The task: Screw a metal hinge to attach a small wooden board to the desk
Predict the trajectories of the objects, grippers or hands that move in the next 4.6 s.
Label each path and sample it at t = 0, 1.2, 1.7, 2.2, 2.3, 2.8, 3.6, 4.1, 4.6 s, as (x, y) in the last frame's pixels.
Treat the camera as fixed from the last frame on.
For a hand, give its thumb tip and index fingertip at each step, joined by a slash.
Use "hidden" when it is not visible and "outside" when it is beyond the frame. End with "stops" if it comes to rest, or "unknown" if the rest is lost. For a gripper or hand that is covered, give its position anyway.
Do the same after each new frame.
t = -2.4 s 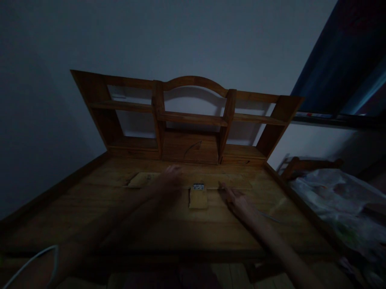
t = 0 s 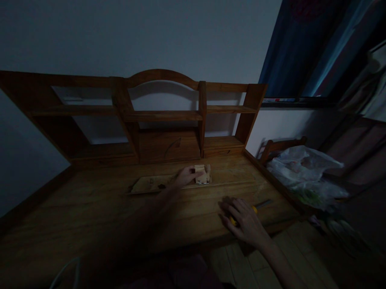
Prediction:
long wooden plank: (189, 181) (189, 181) (189, 181) (189, 181) (189, 181) (189, 181) (189, 181) (235, 167) (244, 166)
small wooden board with metal hinge: (201, 174) (200, 175) (200, 177) (200, 176) (201, 178) (206, 197) (206, 197) (238, 186) (249, 182)
yellow and black screwdriver: (249, 213) (249, 213) (249, 213) (249, 213) (249, 213) (249, 213) (243, 217) (261, 209) (274, 193)
left hand: (205, 173)/(203, 171) (200, 171)/(197, 168) (200, 174)/(198, 172) (203, 170)/(199, 167) (203, 175)/(200, 172) (196, 200)/(204, 186) (194, 187)/(194, 168) (224, 179)/(223, 161) (234, 176)/(231, 158)
right hand: (226, 217)/(222, 206) (227, 218)/(224, 210) (227, 218)/(225, 210) (228, 218)/(225, 210) (228, 218)/(225, 210) (226, 224)/(225, 209) (250, 220)/(238, 213) (269, 223)/(249, 213) (275, 204)/(268, 198)

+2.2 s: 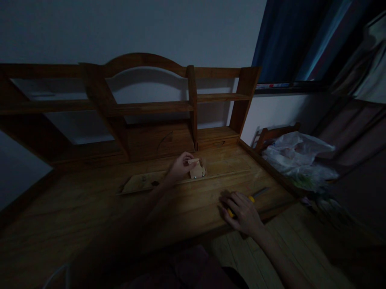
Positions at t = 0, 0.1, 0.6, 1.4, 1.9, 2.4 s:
long wooden plank: (185, 177) (185, 177) (185, 177) (185, 177) (229, 158) (239, 156)
small wooden board with metal hinge: (195, 169) (196, 171) (203, 189) (203, 189) (235, 175) (245, 171)
yellow and black screwdriver: (246, 203) (246, 203) (246, 203) (239, 206) (256, 197) (269, 180)
left hand: (197, 163)/(193, 160) (197, 168)/(195, 165) (192, 194)/(200, 179) (189, 181)/(189, 162) (220, 170)/(219, 152) (229, 166)/(226, 148)
right hand: (225, 209)/(222, 201) (225, 208)/(222, 201) (223, 214)/(221, 200) (247, 208)/(235, 202) (265, 209)/(246, 202) (270, 190)/(264, 185)

